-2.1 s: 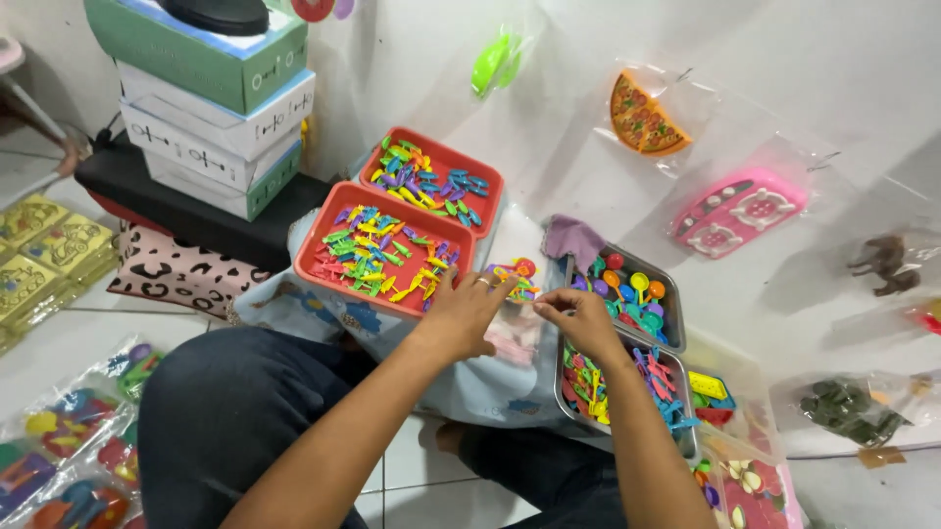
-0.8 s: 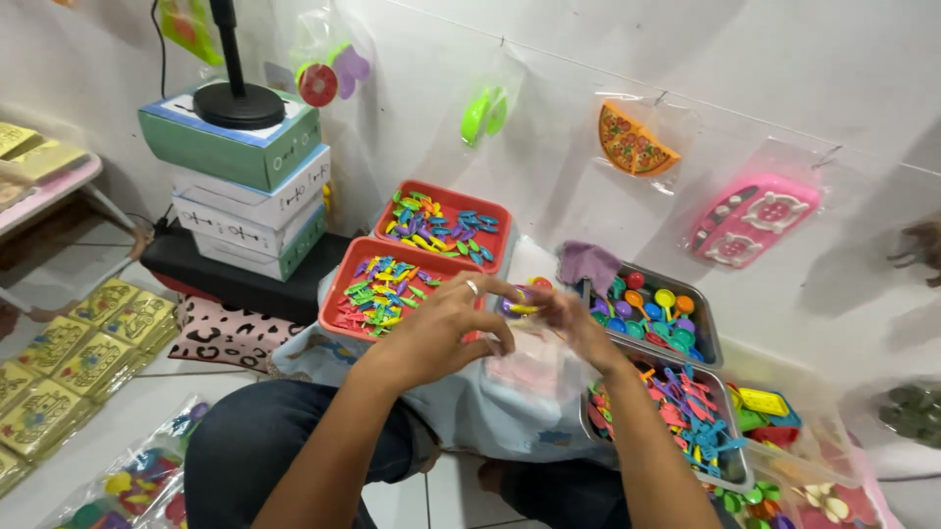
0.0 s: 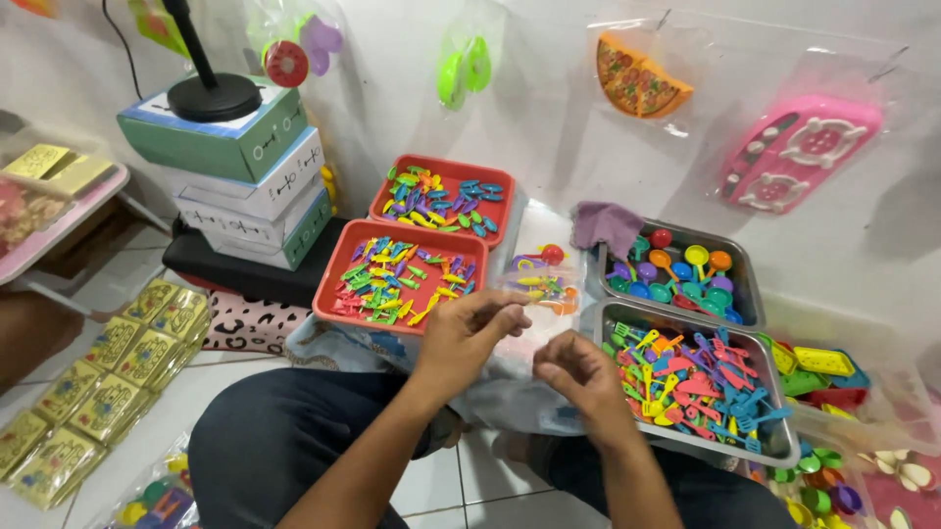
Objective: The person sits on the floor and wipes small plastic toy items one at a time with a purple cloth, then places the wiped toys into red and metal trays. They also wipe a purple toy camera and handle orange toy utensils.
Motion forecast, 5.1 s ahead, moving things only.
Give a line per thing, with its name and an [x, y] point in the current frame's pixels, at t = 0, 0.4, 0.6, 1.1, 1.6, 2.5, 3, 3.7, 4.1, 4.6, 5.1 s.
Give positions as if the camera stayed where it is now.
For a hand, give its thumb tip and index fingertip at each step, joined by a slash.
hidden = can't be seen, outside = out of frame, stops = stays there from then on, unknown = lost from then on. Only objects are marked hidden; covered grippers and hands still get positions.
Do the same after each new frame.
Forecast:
purple toy stove with yellow rings: [526, 273] [526, 273] [526, 273] [526, 273] [527, 257] [615, 234] [578, 269] [578, 275] [572, 289] [557, 301] [549, 307]
clear plastic bag: [526, 367] [521, 377] [514, 392] [491, 370] [483, 381] [473, 432] [492, 384] [504, 370] [522, 375] stops
left hand: [518, 316]/[527, 302] [510, 369]/[517, 356] [504, 363]/[511, 361] [481, 340]/[489, 340] [492, 347]/[488, 350] [491, 348]/[500, 346] [517, 332]/[526, 332] [519, 321]/[525, 320] [532, 345]/[540, 335] [534, 343]/[539, 329] [531, 336]/[540, 330]
right hand: [544, 374]/[549, 365] [536, 383]/[535, 369] [527, 378]/[527, 368] [566, 269]/[564, 257] [525, 279]/[532, 247] [651, 210]/[640, 210] [590, 279]/[595, 242] [596, 285]/[602, 256] [597, 294]/[605, 262] [577, 305]/[588, 266] [566, 311]/[576, 277]

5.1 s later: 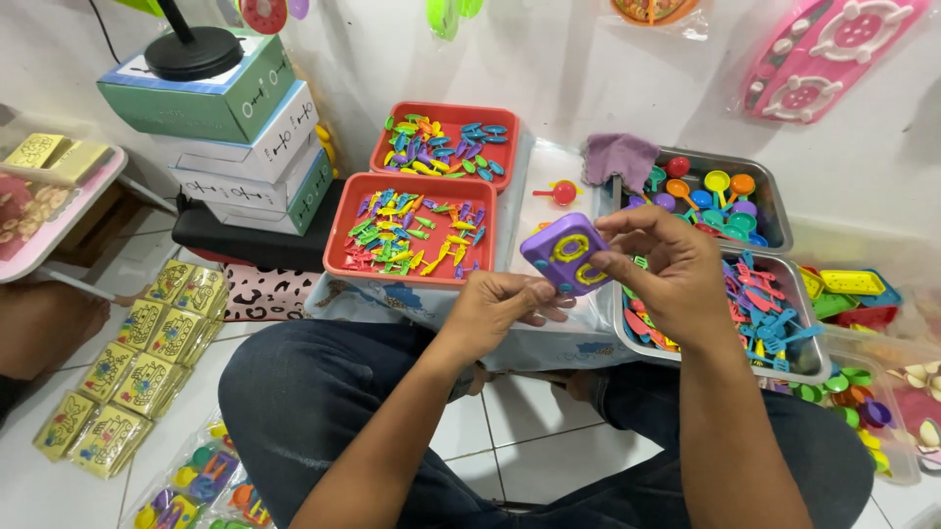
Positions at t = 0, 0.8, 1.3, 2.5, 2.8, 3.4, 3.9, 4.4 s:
purple toy stove with yellow rings: [569, 256] [575, 266] [567, 277] [563, 297] [555, 291] [563, 276] stops
clear plastic bag: [548, 329] [550, 325] [552, 322] [563, 318] [561, 306] [564, 290] [563, 288] [566, 282]
left hand: [551, 289]/[560, 282] [551, 291]/[557, 284] [551, 292]/[556, 283] [555, 291]/[565, 269] [546, 282]/[558, 257] [556, 309]/[556, 277] [556, 321]/[557, 287] [556, 309]/[556, 290]
right hand: [588, 259]/[598, 219] [591, 256]/[586, 234] [577, 269]/[575, 251] [561, 290]/[539, 268] [570, 275]/[608, 185] [599, 252]/[605, 243] [589, 268]/[594, 253] [582, 275]/[583, 260]

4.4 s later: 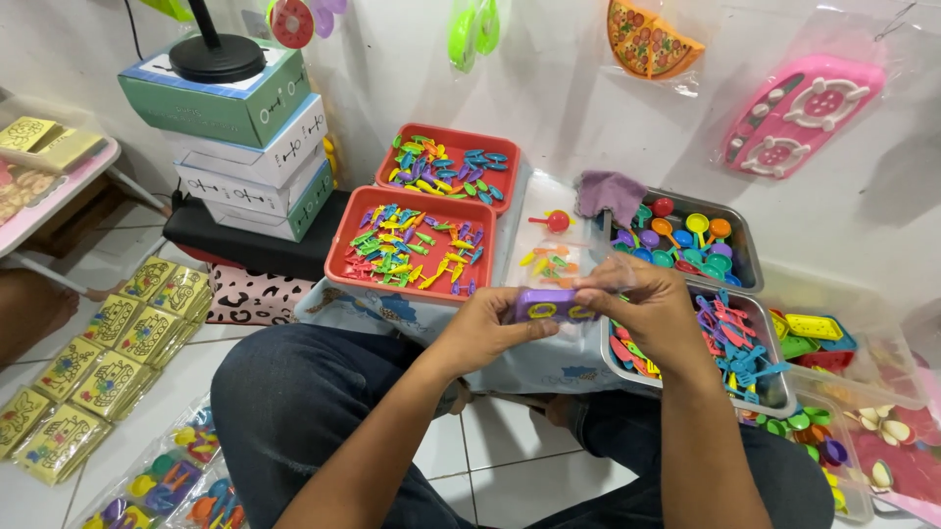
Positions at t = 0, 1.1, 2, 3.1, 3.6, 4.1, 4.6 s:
purple toy stove with yellow rings: [556, 306] [555, 315] [549, 322] [547, 355] [538, 310] [547, 316] [533, 280]
clear plastic bag: [560, 307] [560, 298] [559, 288] [562, 285] [541, 262] [516, 234] [473, 232]
left hand: [550, 332]/[550, 314] [552, 328]/[556, 303] [551, 312]/[561, 289] [551, 321]/[570, 316] [511, 274]/[520, 240] [524, 285]/[529, 285] [505, 263]/[506, 255]
right hand: [576, 301]/[577, 287] [578, 302]/[583, 293] [578, 294]/[582, 283] [597, 270]/[598, 266] [552, 314]/[552, 289] [565, 310]/[559, 289] [561, 306]/[564, 285]

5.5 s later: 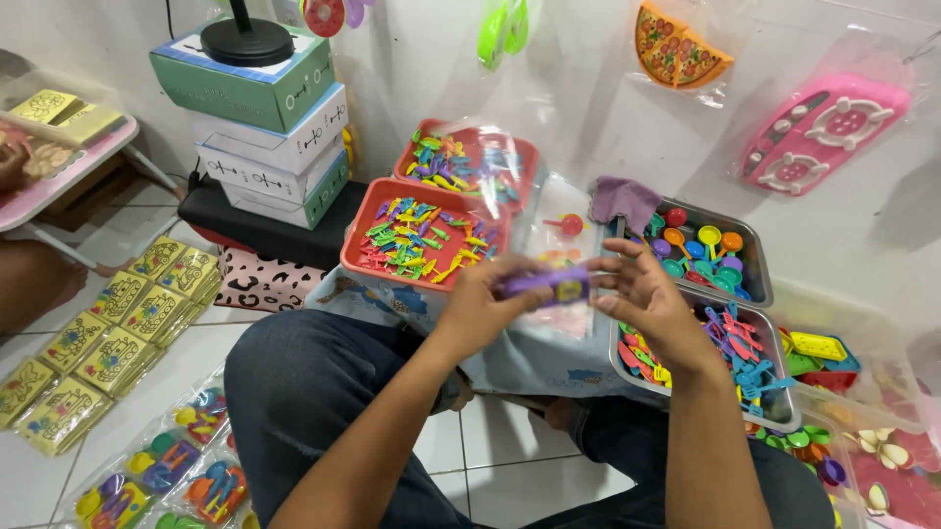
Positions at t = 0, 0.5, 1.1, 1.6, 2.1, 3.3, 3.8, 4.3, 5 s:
purple toy stove with yellow rings: [547, 285] [558, 295] [541, 318] [531, 341] [511, 335] [505, 281] [519, 283] [520, 287] [529, 290]
clear plastic bag: [515, 206] [605, 214] [583, 231] [557, 253] [543, 267] [541, 198] [526, 188] [528, 198] [538, 239]
orange toy cutlery set: [573, 267] [573, 267] [573, 267] [573, 267] [573, 267] [572, 277] [600, 239] [583, 248] [650, 244]
left hand: [550, 300]/[542, 271] [545, 289]/[550, 273] [540, 283]/[551, 271] [532, 281]/[534, 255] [514, 268]/[524, 257] [521, 208]/[529, 196] [511, 202]/[523, 191] [515, 207]/[526, 198] [559, 244]/[569, 234]
right hand: [593, 302]/[601, 242] [573, 308]/[574, 275] [565, 317]/[565, 304] [557, 333]/[558, 319] [570, 350]/[559, 317] [559, 262]/[559, 254] [617, 231]/[617, 212] [593, 249]/[593, 234] [697, 267]/[706, 241]

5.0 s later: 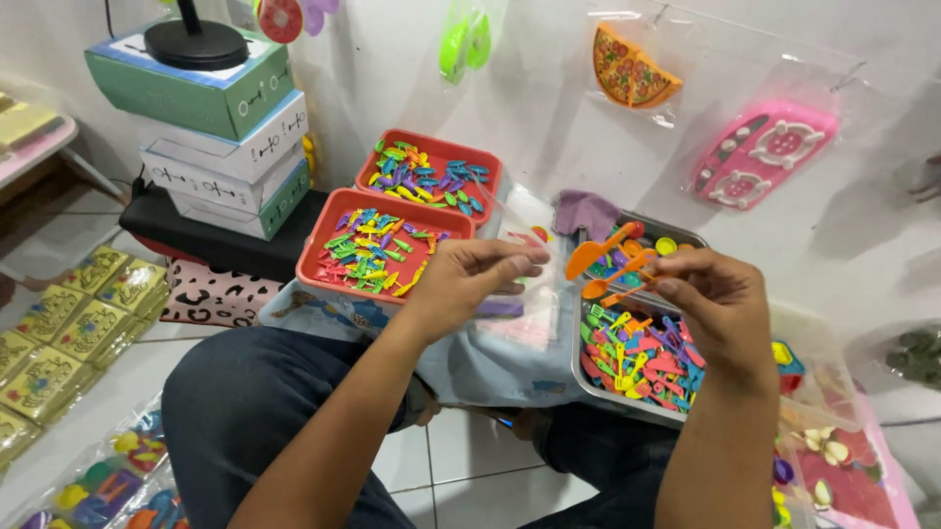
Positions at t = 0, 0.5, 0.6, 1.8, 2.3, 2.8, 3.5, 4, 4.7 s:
purple toy stove with yellow rings: [497, 307] [472, 357] [481, 355] [494, 357] [485, 361] [488, 371] [487, 368] [500, 366] [488, 364]
clear plastic bag: [507, 257] [518, 293] [517, 299] [513, 322] [507, 326] [505, 335] [512, 332] [524, 333] [515, 333]
orange toy cutlery set: [613, 266] [562, 295] [560, 281] [563, 285] [560, 288] [558, 293] [591, 281] [578, 268] [575, 288]
left hand: [527, 263]/[537, 253] [526, 311]/[534, 306] [517, 306]/[524, 300] [532, 307]/[537, 284] [528, 297]/[532, 286] [522, 309]/[527, 296] [526, 323]/[530, 298] [537, 324]/[542, 299] [531, 311]/[540, 289]
right hand: [655, 290]/[663, 265] [595, 307]/[595, 298] [603, 297]/[600, 287] [588, 286]/[591, 266] [585, 299]/[585, 265] [584, 299]/[584, 289] [610, 289]/[623, 280] [586, 285]/[606, 277] [590, 303]/[601, 286]

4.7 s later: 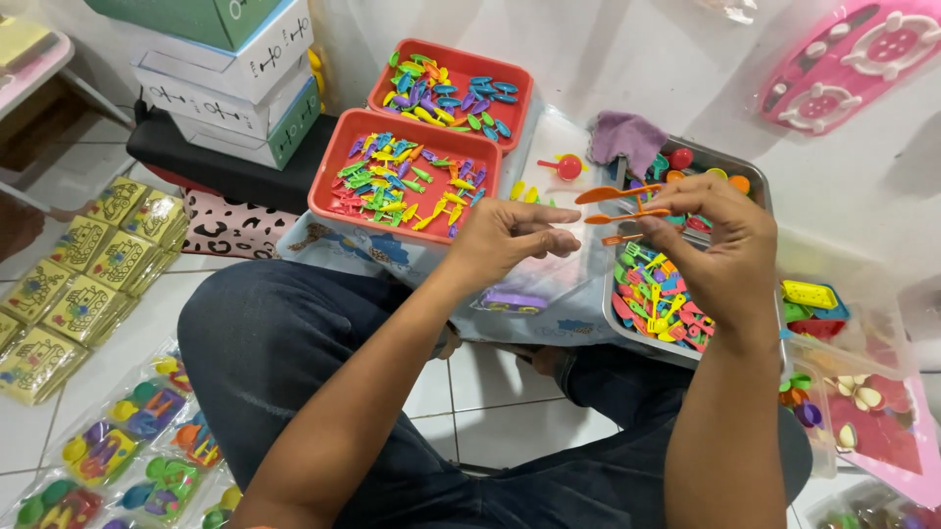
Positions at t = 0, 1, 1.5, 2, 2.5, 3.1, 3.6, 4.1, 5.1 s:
purple toy stove with yellow rings: [513, 301] [503, 306] [521, 319] [510, 315] [543, 300] [522, 299] [531, 298] [527, 309] [523, 303]
clear plastic bag: [544, 266] [537, 277] [541, 283] [538, 274] [566, 249] [556, 256] [563, 258] [561, 273] [559, 269]
orange toy cutlery set: [623, 215] [584, 243] [599, 226] [596, 266] [612, 222] [672, 180] [649, 187] [642, 191] [631, 203]
left hand: [564, 241]/[574, 215] [580, 257]/[585, 240] [574, 262]/[579, 236] [570, 234]/[575, 212] [573, 243]/[589, 222] [581, 254]/[592, 239] [585, 261]/[594, 239] [584, 267]/[593, 241] [584, 271]/[594, 251]
right hand: [637, 231]/[652, 211] [598, 250]/[600, 245] [623, 221]/[631, 221] [617, 255]/[618, 250] [644, 217]/[648, 226] [711, 187]/[715, 194] [681, 183]/[681, 186] [674, 186]/[674, 189] [664, 203]/[675, 182]

